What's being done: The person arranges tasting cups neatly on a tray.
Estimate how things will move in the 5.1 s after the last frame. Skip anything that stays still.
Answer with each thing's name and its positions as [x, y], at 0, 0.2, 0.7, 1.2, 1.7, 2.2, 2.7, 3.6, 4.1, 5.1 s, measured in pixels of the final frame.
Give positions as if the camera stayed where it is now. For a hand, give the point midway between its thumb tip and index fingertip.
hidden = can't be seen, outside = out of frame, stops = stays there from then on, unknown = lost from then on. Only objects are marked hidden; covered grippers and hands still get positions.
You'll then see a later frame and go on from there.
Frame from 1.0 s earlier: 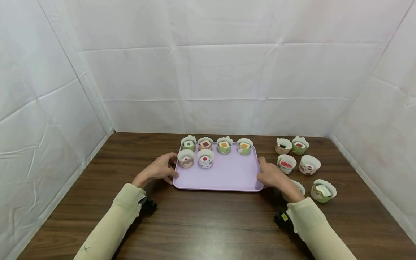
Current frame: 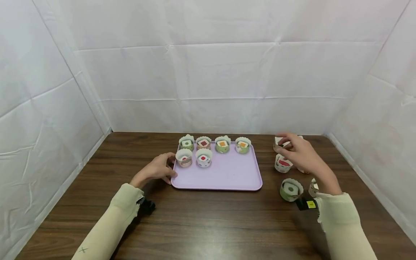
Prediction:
green paper cup with plain white sushi piece: [317, 188] [317, 188] [317, 188] [317, 188] [317, 188] [320, 189] [323, 184] [312, 174] [297, 170] [268, 159]
right hand: [274, 142] [286, 143] [300, 155] [321, 171] [321, 183] [320, 185] [322, 181] [312, 172] [297, 168] [268, 159]

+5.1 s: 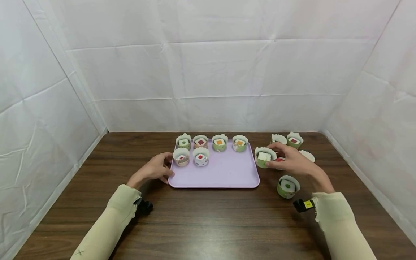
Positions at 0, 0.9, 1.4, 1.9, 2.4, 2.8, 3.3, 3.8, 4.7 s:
green paper cup with plain white sushi piece: [265, 157] [236, 151] [224, 153] [221, 156] stops
right hand: [265, 156] [238, 150] [226, 151] [224, 155] [224, 156] [223, 156] [230, 156] [237, 152] [270, 171]

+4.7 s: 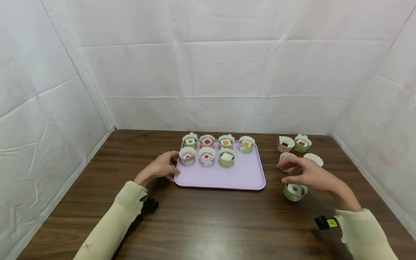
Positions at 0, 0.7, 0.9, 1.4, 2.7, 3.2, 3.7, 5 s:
green paper cup with green-centered sushi piece: [295, 190] [295, 190] [295, 190] [295, 188] [293, 180] [289, 173] [284, 167] [252, 151]
right hand: [277, 172] [295, 184] [295, 185] [293, 186] [289, 178] [285, 170] [280, 165] [251, 149]

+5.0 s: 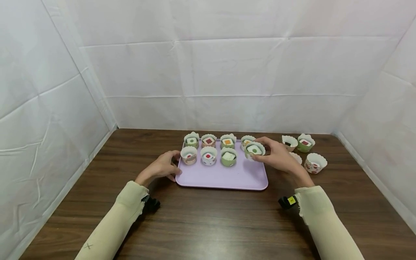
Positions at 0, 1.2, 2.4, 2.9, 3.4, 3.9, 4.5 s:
right hand: [253, 149] [250, 153] [251, 154] [251, 154] [252, 155] [256, 153] [287, 139]

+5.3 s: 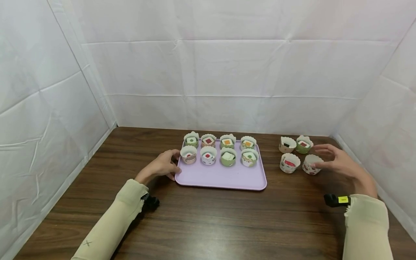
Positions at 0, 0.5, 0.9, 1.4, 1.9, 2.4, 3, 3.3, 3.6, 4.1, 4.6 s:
white floral paper cup with red-centered sushi piece: [313, 165] [313, 165] [314, 165] [313, 164] [314, 163] [314, 156] [304, 151] [298, 148] [293, 148] [284, 149] [272, 151]
right hand: [310, 154] [309, 159] [309, 159] [308, 161] [309, 160] [309, 153] [298, 148] [293, 146] [288, 145] [280, 147] [269, 149]

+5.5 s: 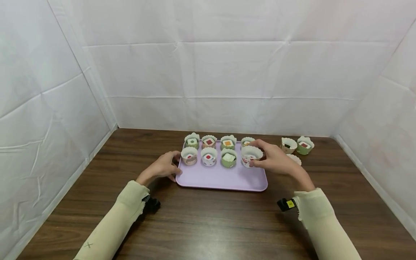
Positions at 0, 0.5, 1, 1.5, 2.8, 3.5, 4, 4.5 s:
white floral paper cup with red-centered sushi piece: [252, 156] [239, 159] [218, 162] [201, 165] [188, 171] stops
right hand: [249, 154] [237, 157] [216, 161] [201, 163] [189, 168] [190, 168] [192, 169] [203, 168]

